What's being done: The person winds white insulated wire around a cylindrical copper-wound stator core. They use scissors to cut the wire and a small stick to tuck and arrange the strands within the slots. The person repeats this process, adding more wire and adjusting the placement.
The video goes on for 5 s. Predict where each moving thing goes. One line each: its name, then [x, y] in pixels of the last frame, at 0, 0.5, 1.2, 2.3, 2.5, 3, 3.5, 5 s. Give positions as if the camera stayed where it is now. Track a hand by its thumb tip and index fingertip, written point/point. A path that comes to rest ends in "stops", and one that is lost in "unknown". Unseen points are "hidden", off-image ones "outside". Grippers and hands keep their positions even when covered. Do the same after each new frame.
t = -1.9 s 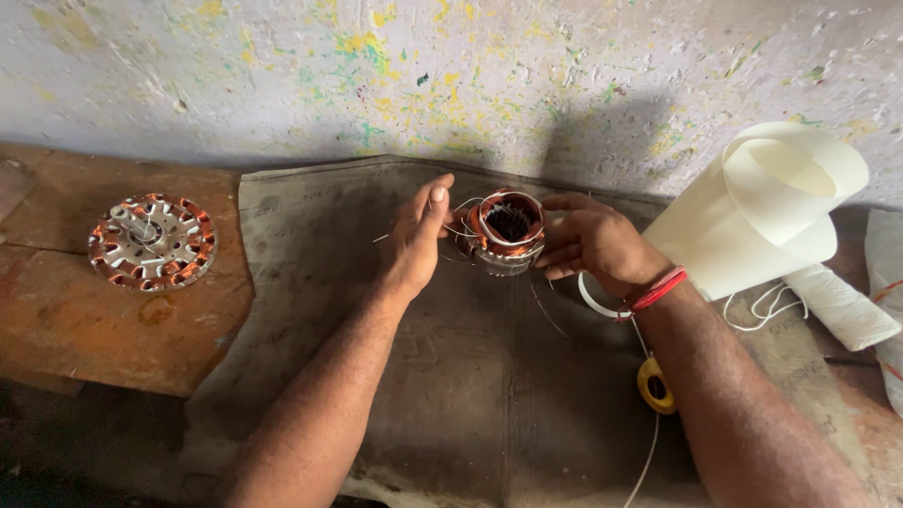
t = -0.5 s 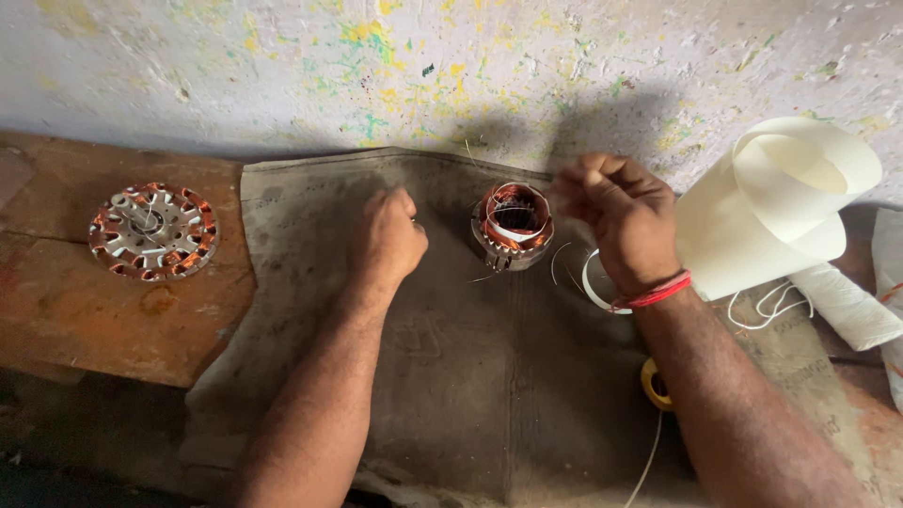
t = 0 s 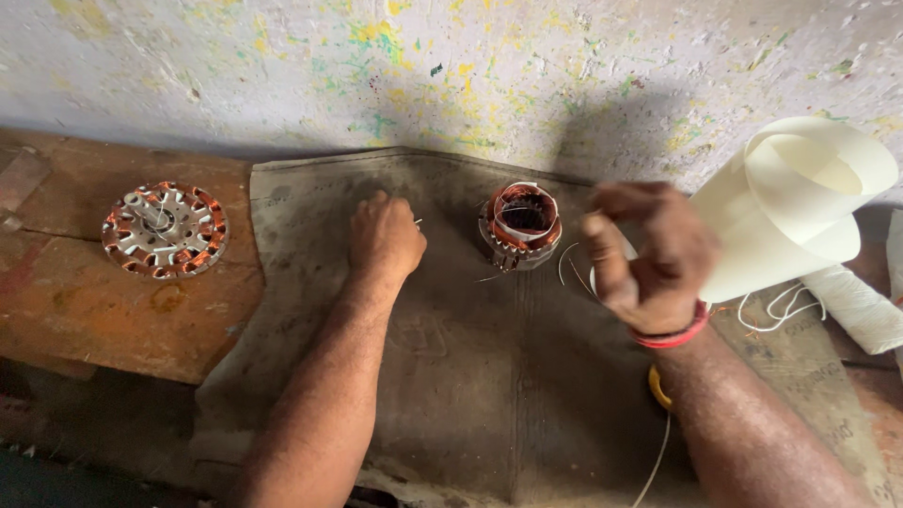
small white stick: [418, 222] [430, 220] [454, 217] [612, 194] hidden hidden hidden [602, 175]
left hand: [408, 230]/[404, 221] [426, 234]/[407, 225] [450, 211]/[461, 189] [495, 256]/[512, 242] [497, 259]/[510, 249] [474, 230]/[466, 224] [376, 181]/[365, 171] [497, 281]/[501, 269]
right hand: [587, 213]/[601, 212] [576, 237]/[587, 239] [548, 243]/[559, 226] [641, 188]/[618, 189] [631, 197]/[602, 191] [563, 291]/[543, 283] [557, 256]/[551, 229] [596, 201]/[598, 186]

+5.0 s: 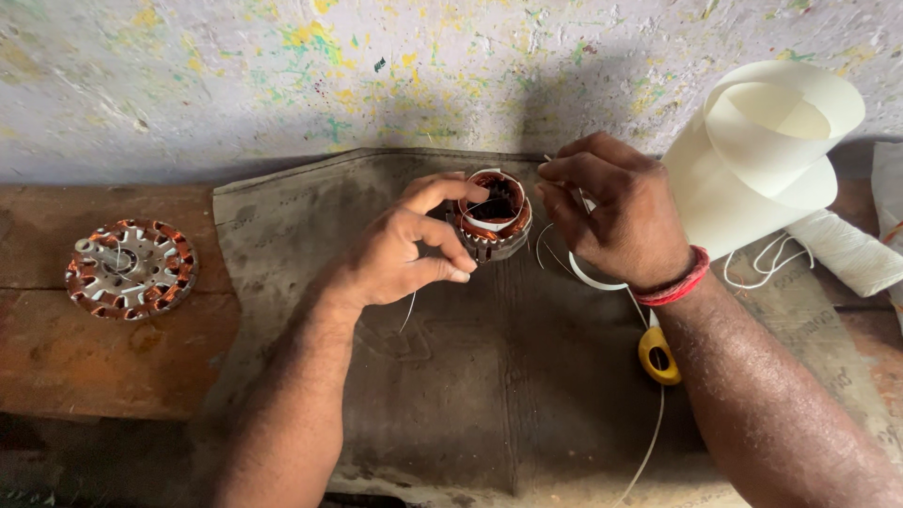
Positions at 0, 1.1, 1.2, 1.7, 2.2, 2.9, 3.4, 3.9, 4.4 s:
small white stick: [550, 161] hidden hidden hidden [552, 139] [597, 118] [613, 110] stops
left hand: [462, 284]/[463, 272] [446, 214]/[453, 200] [448, 228]/[462, 208] [454, 239]/[477, 211] [435, 230]/[447, 144] [441, 252]/[442, 249] [476, 260]/[478, 250] [479, 261]/[481, 257] [478, 270]/[463, 264]
right hand: [548, 189]/[547, 173] [546, 222]/[525, 197] [545, 219]/[526, 189] [521, 197]/[523, 199] [553, 161]/[551, 155] [572, 152]/[582, 114] [589, 139]/[600, 114] stops

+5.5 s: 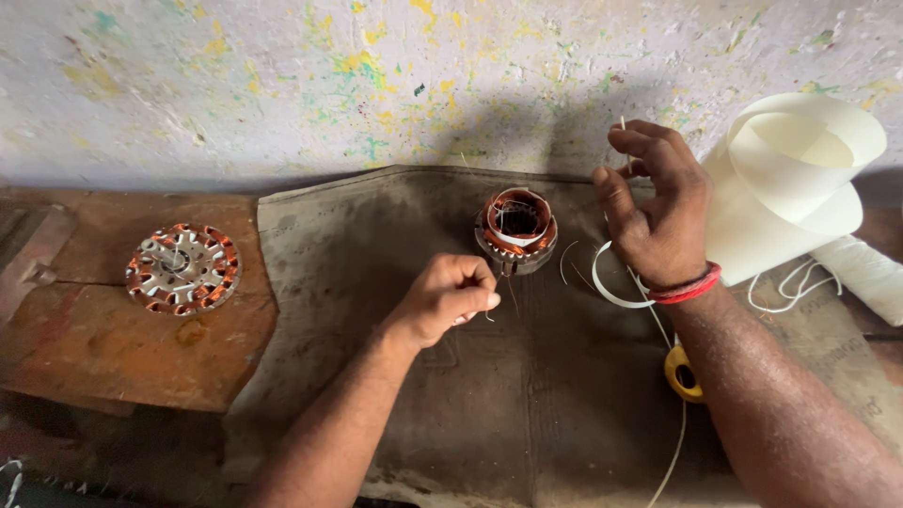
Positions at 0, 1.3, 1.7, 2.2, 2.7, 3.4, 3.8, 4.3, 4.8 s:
left hand: [493, 295]/[482, 297] [509, 261]/[512, 245] [460, 237]/[466, 243] [469, 255]/[474, 259] [489, 277]/[494, 276] [459, 269]/[461, 266] [443, 228]/[446, 226] [490, 271]/[487, 264] [434, 243]/[444, 249]
right hand: [605, 169]/[613, 138] [512, 262]/[524, 244] [515, 296]/[504, 266] [559, 281]/[560, 274] [565, 291]/[563, 284] [571, 292]/[570, 280] [609, 260]/[604, 254] [581, 273]/[583, 263] [579, 258]/[588, 250]

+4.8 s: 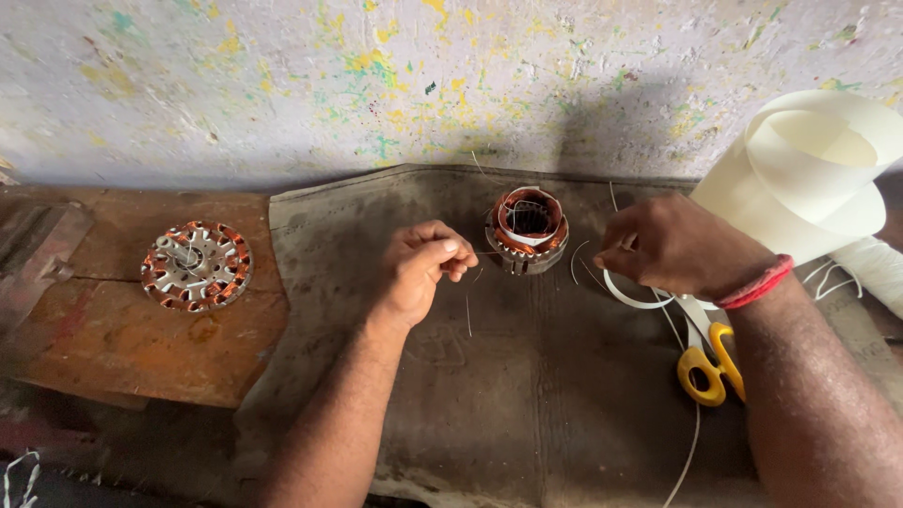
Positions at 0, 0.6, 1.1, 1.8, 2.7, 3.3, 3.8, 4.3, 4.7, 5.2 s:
left hand: [446, 244]/[456, 250] [475, 263]/[472, 182] [468, 267]/[465, 185] [474, 251]/[451, 191] [502, 263]/[470, 195] [448, 234]/[418, 184] [416, 219]/[386, 189] [514, 244]/[521, 224] [504, 238]/[527, 174] [511, 245]/[522, 177]
right hand: [593, 261]/[601, 253] [547, 285]/[577, 259] [567, 240]/[563, 210] [587, 239]/[592, 224] [611, 232]/[629, 234] [614, 220]/[630, 214] [615, 220]/[626, 220] [648, 196]/[643, 197] [522, 373]/[517, 356] [537, 326]/[555, 321]

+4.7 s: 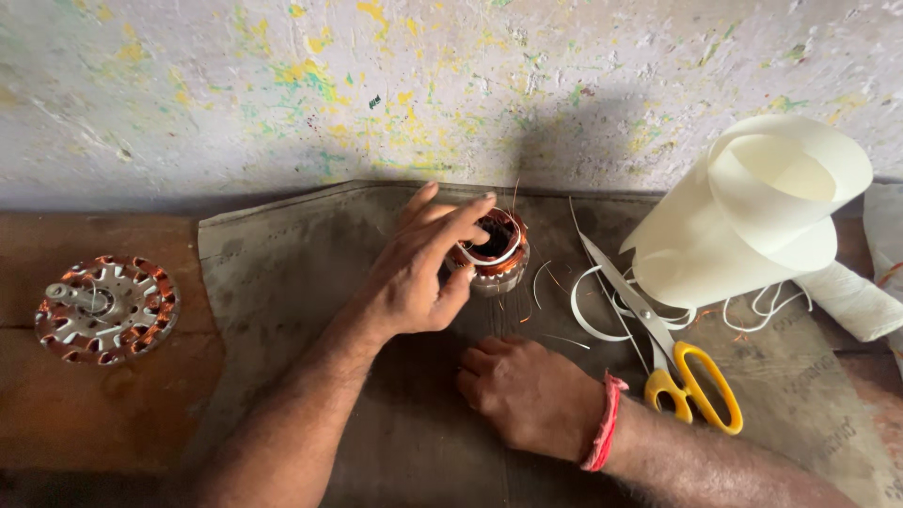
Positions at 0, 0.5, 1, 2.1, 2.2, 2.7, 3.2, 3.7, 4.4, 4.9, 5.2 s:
left hand: [464, 267]/[486, 199] [472, 273]/[480, 202] [477, 265]/[479, 200] [482, 268]/[484, 217] [482, 270]/[484, 217] [476, 273]/[484, 214] [467, 275]/[480, 212] [471, 276]/[482, 210] [496, 275]/[490, 248] [544, 307]/[539, 296] [545, 334]/[545, 321]
right hand: [489, 417]/[482, 397] [503, 374]/[522, 369] [525, 289]/[517, 269] [530, 288]/[533, 274] [534, 287]/[537, 271] [535, 315]/[511, 297] [565, 257]/[568, 250] [560, 287]/[567, 288] [586, 237]/[592, 227] [561, 323]/[559, 318] [547, 247]/[569, 242]

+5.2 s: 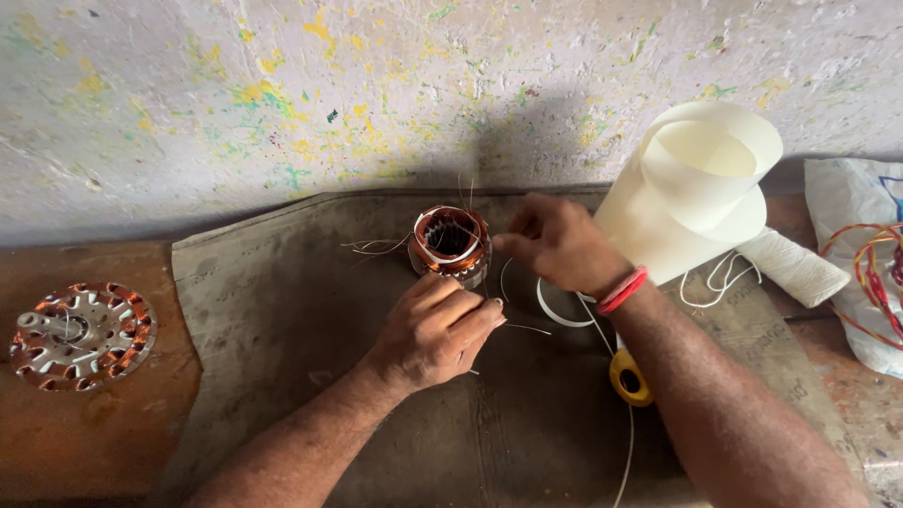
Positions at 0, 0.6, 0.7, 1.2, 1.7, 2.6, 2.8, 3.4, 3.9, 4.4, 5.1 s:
left hand: [498, 321]/[495, 309] [489, 324]/[485, 314] [486, 313]/[486, 304] [484, 310]/[479, 304] [457, 288]/[456, 285] [471, 317]/[468, 319] [441, 287]/[438, 286] [447, 291]/[440, 279] [435, 318]/[461, 304] [435, 309]/[439, 306] [444, 308]/[446, 298]
right hand: [498, 242]/[519, 236] [503, 283]/[499, 279] [509, 284]/[499, 280] [492, 297]/[487, 292] [488, 341]/[521, 327] [541, 309]/[552, 311] [521, 336]/[534, 343] [521, 335]/[527, 320] [454, 404]/[467, 400] [487, 319]/[501, 304] [500, 276]/[505, 277]

